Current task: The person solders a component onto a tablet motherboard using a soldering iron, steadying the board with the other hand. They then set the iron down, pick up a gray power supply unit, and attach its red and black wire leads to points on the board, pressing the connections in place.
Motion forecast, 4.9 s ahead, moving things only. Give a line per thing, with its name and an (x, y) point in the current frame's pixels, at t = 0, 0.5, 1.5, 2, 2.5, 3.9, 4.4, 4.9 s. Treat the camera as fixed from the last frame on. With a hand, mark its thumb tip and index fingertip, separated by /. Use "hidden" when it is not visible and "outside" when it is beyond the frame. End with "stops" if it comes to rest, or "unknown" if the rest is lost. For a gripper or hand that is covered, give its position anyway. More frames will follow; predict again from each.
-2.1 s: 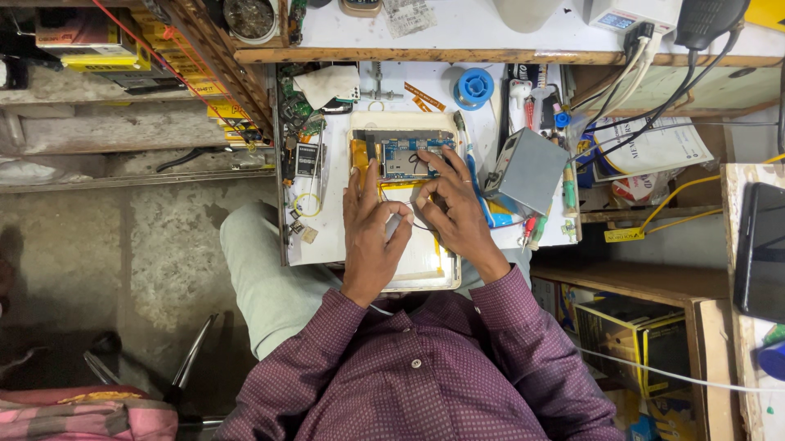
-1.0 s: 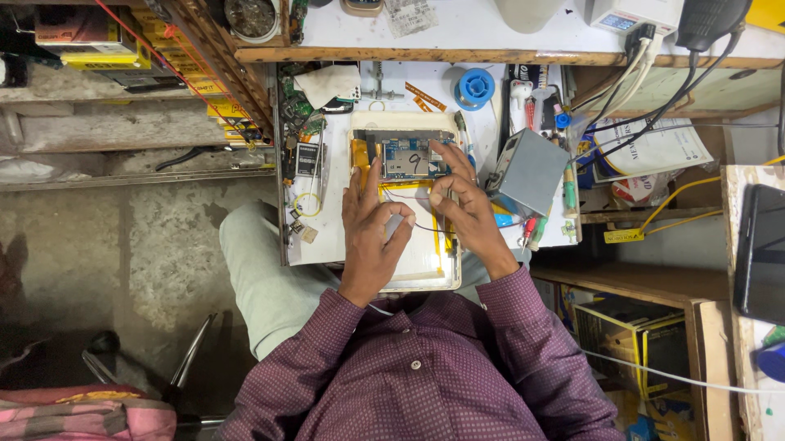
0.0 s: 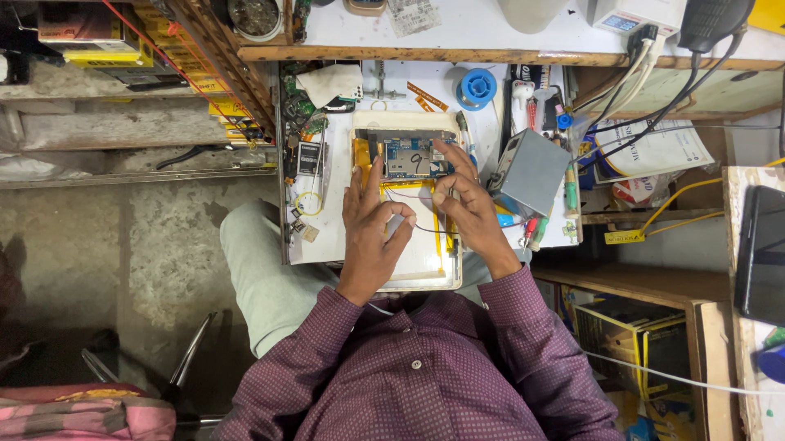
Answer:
thin black wire lead: (426, 229) (426, 231) (425, 231) (427, 231) (426, 230) (435, 252) (438, 248) (436, 244)
thin red wire lead: (420, 197) (420, 198) (420, 199) (420, 199) (420, 198) (434, 228) (434, 225) (433, 218)
left hand: (412, 221)/(407, 218) (413, 219)/(408, 216) (413, 220)/(409, 217) (413, 220)/(409, 218) (414, 219)/(409, 216) (428, 234)/(426, 229) stops

